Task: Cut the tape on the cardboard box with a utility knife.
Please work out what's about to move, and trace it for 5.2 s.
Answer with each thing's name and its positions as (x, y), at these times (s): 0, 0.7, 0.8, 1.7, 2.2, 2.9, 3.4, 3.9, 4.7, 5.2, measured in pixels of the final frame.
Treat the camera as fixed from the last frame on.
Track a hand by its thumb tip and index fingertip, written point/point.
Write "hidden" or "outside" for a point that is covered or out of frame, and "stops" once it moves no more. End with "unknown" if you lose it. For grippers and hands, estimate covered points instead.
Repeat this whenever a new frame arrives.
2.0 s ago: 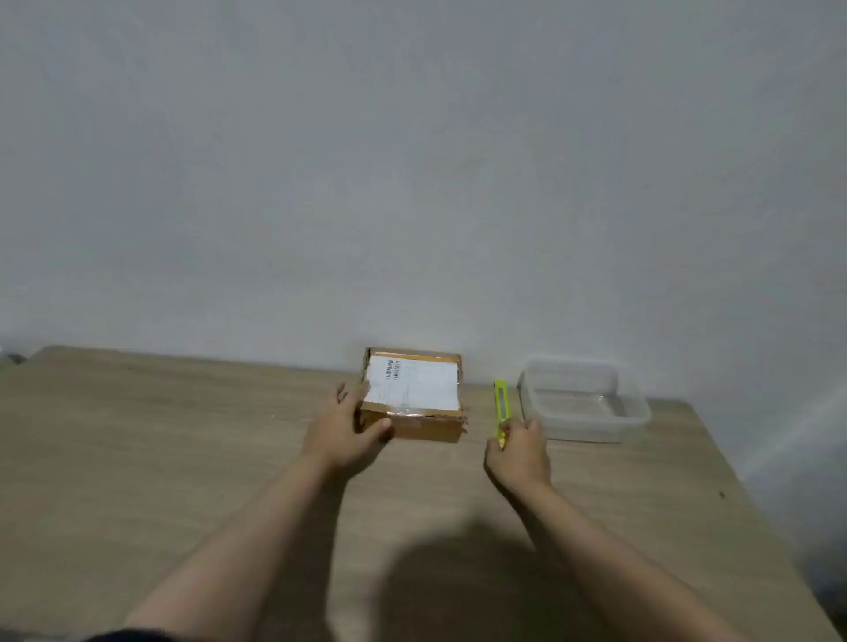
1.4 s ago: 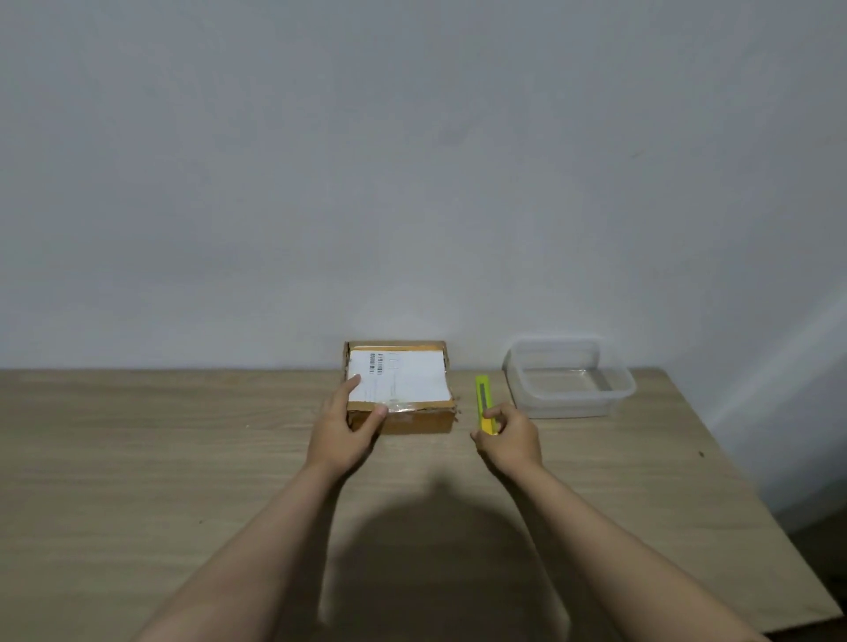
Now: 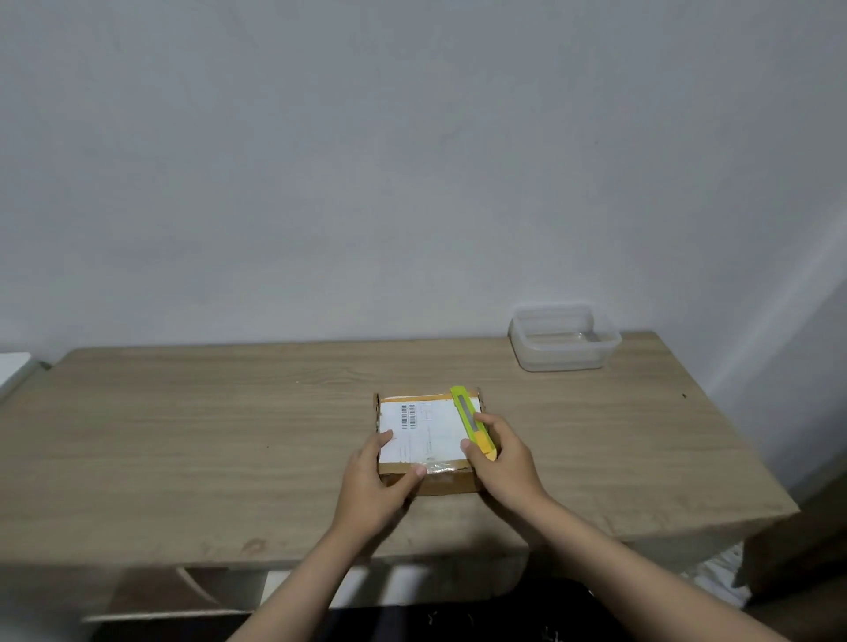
cardboard box with white label: (429, 441) (439, 459) (441, 459) (441, 459) (440, 459) (439, 460) (436, 462) (438, 461) (439, 461) (454, 472)
yellow-green utility knife: (474, 424) (496, 449) (500, 452) (515, 447) (538, 450) (502, 446) (496, 452) (511, 457) (552, 471) (543, 461)
left hand: (423, 469)/(393, 437) (442, 482)/(394, 428) (441, 484)/(393, 428) (440, 484)/(395, 428) (438, 490)/(395, 431) (440, 494)/(396, 430) (440, 495)/(395, 431) (440, 491)/(393, 431) (440, 490)/(392, 430) (418, 500)/(418, 454)
right hand: (464, 443)/(469, 419) (501, 470)/(488, 435) (511, 475)/(490, 436) (514, 451)/(510, 432) (544, 454)/(525, 428) (515, 465)/(506, 461) (503, 471)/(499, 466) (522, 469)/(505, 443) (567, 471)/(540, 452) (548, 462)/(530, 438)

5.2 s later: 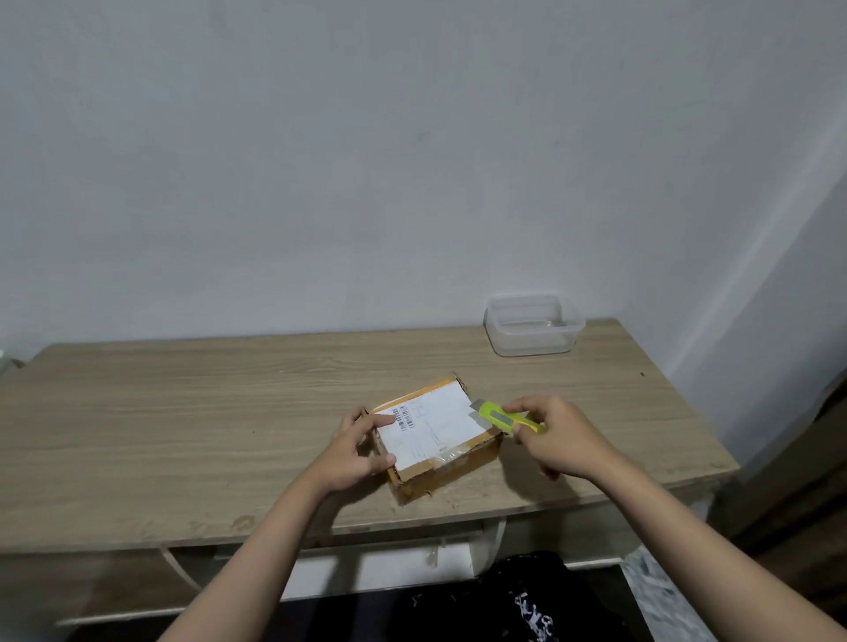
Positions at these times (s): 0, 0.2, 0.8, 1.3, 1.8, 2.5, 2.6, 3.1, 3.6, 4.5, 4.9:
cardboard box with white label: (433, 437) (436, 438) (449, 439) (447, 438) (446, 439) (451, 444) (452, 445) (448, 435) stops
yellow-green utility knife: (512, 422) (519, 418) (530, 435) (525, 441) (526, 447) (548, 457) (547, 456) (551, 457) (532, 440) (502, 421) (505, 434)
left hand: (400, 463)/(400, 424) (411, 481)/(404, 426) (440, 487)/(420, 420) (441, 483)/(417, 419) (442, 482)/(417, 419) (440, 474)/(425, 439) (426, 453)/(421, 428) (422, 460)/(406, 405) (430, 476)/(407, 410) stops
right hand: (517, 423)/(501, 404) (524, 421)/(508, 400) (535, 441)/(524, 417) (529, 447)/(516, 423) (532, 451)/(516, 431) (555, 464)/(537, 443) (552, 466)/(535, 442) (558, 468)/(542, 443) (537, 451)/(525, 424) (509, 437)/(506, 424) (517, 449)/(509, 439)

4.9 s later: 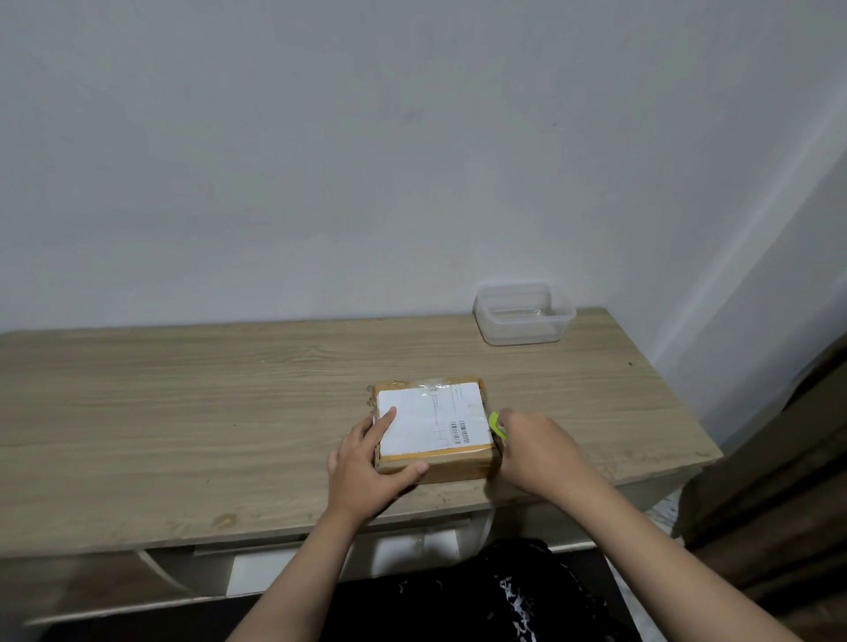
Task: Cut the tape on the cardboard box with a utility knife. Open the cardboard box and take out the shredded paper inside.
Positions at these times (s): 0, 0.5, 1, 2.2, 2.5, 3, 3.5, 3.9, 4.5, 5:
cardboard box with white label: (433, 429) (434, 429) (435, 428) (418, 402) (404, 405) (392, 385) (381, 363) (380, 362) (376, 361) (404, 429)
yellow-green utility knife: (499, 428) (515, 446) (532, 433) (527, 414) (503, 416) (491, 392) (466, 347) (454, 325) (458, 334) (458, 334)
left hand: (424, 465)/(396, 409) (423, 465)/(395, 409) (423, 463)/(396, 407) (417, 445)/(416, 423) (425, 432)/(365, 426) (385, 420)/(378, 388) (362, 382)/(357, 368) (362, 383)/(356, 371) (361, 380)/(351, 369) (388, 463)/(349, 408)
right hand: (512, 443)/(503, 433) (529, 457)/(510, 440) (536, 442)/(524, 419) (534, 424)/(517, 399) (509, 425)/(492, 401) (493, 396)/(485, 378) (464, 355)/(468, 343) (450, 335)/(456, 325) (420, 365)/(422, 356) (452, 422)/(454, 400)

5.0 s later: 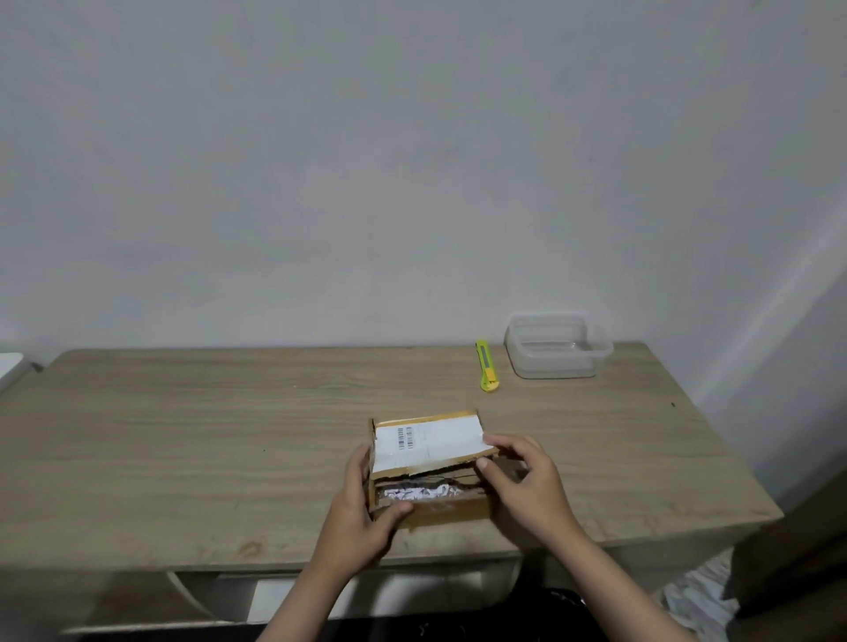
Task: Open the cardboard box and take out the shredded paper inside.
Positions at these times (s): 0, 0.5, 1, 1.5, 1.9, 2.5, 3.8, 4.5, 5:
cardboard box with white label: (430, 467) (440, 482) stops
white shredded paper: (423, 491) (423, 491) (423, 491) (439, 476) (442, 477) (438, 475) (447, 465) (442, 457) (442, 466)
left hand: (412, 504)/(376, 442) (419, 517)/(380, 454) (430, 498)/(398, 427) (424, 513)/(419, 443) (430, 515)/(421, 434) (414, 511)/(417, 439) (438, 511)/(420, 444) (447, 511)/(419, 445) (450, 515)/(420, 449)
right hand: (480, 464)/(482, 441) (478, 409)/(492, 368) (455, 444)/(459, 404) (443, 514)/(442, 433) (446, 514)/(444, 440) (440, 509)/(442, 438) (454, 507)/(444, 449) (445, 491)/(438, 434) (451, 506)/(442, 446)

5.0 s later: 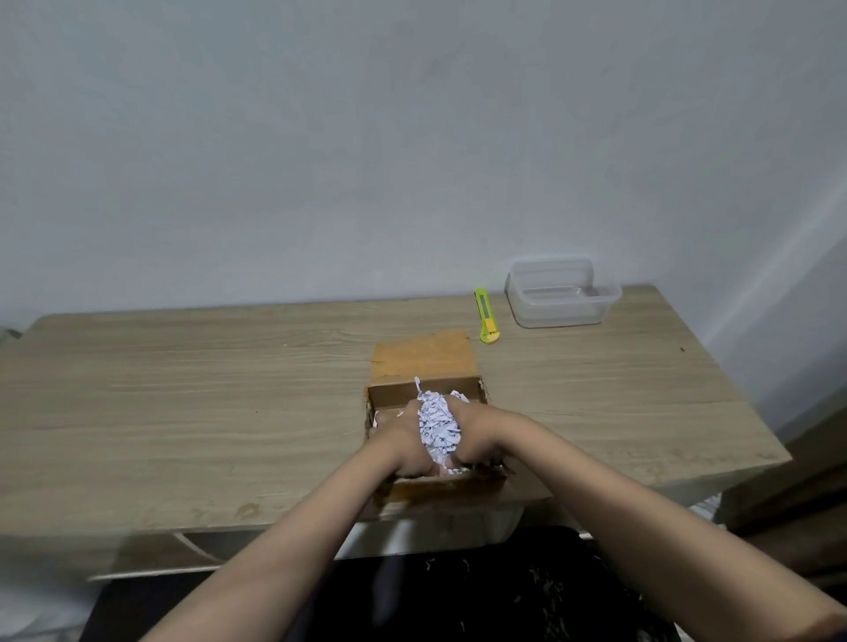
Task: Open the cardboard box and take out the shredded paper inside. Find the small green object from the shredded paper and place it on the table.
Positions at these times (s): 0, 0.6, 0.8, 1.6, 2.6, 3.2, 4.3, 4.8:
white shredded paper: (438, 426) (440, 421) (439, 415) (438, 386) (628, 382) (650, 397) (630, 397) (620, 399)
left hand: (450, 468)/(417, 404) (441, 463)/(419, 396) (445, 460)/(415, 391) (447, 422)/(414, 359) (639, 413)/(597, 347) (646, 400)/(609, 353) (627, 432)/(621, 397) (603, 431)/(593, 396)
right hand: (450, 460)/(440, 400) (430, 458)/(435, 394) (444, 447)/(437, 389) (455, 410)/(437, 353) (642, 402)/(622, 345) (666, 394)/(652, 348) (643, 433)/(629, 418) (665, 430)/(651, 420)

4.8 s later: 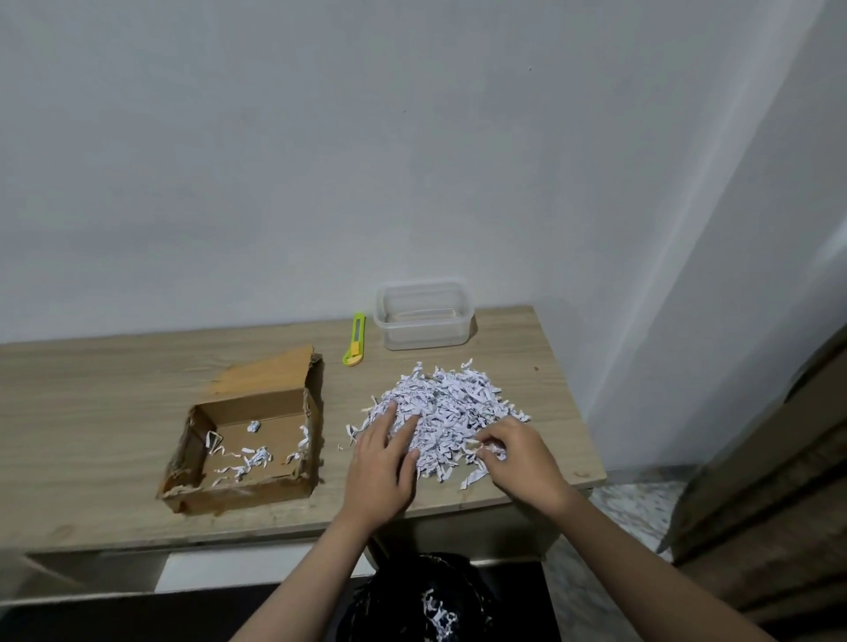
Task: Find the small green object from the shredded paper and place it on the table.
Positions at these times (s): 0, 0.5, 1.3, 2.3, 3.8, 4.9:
small mint-green object: hidden hidden (437, 397) (435, 390) (429, 343) (510, 353)
right hand: (479, 448)/(471, 439) (444, 400)/(433, 394) (441, 386)/(432, 386) (436, 399)/(434, 378) (427, 361)/(436, 334) (508, 351)/(516, 348)

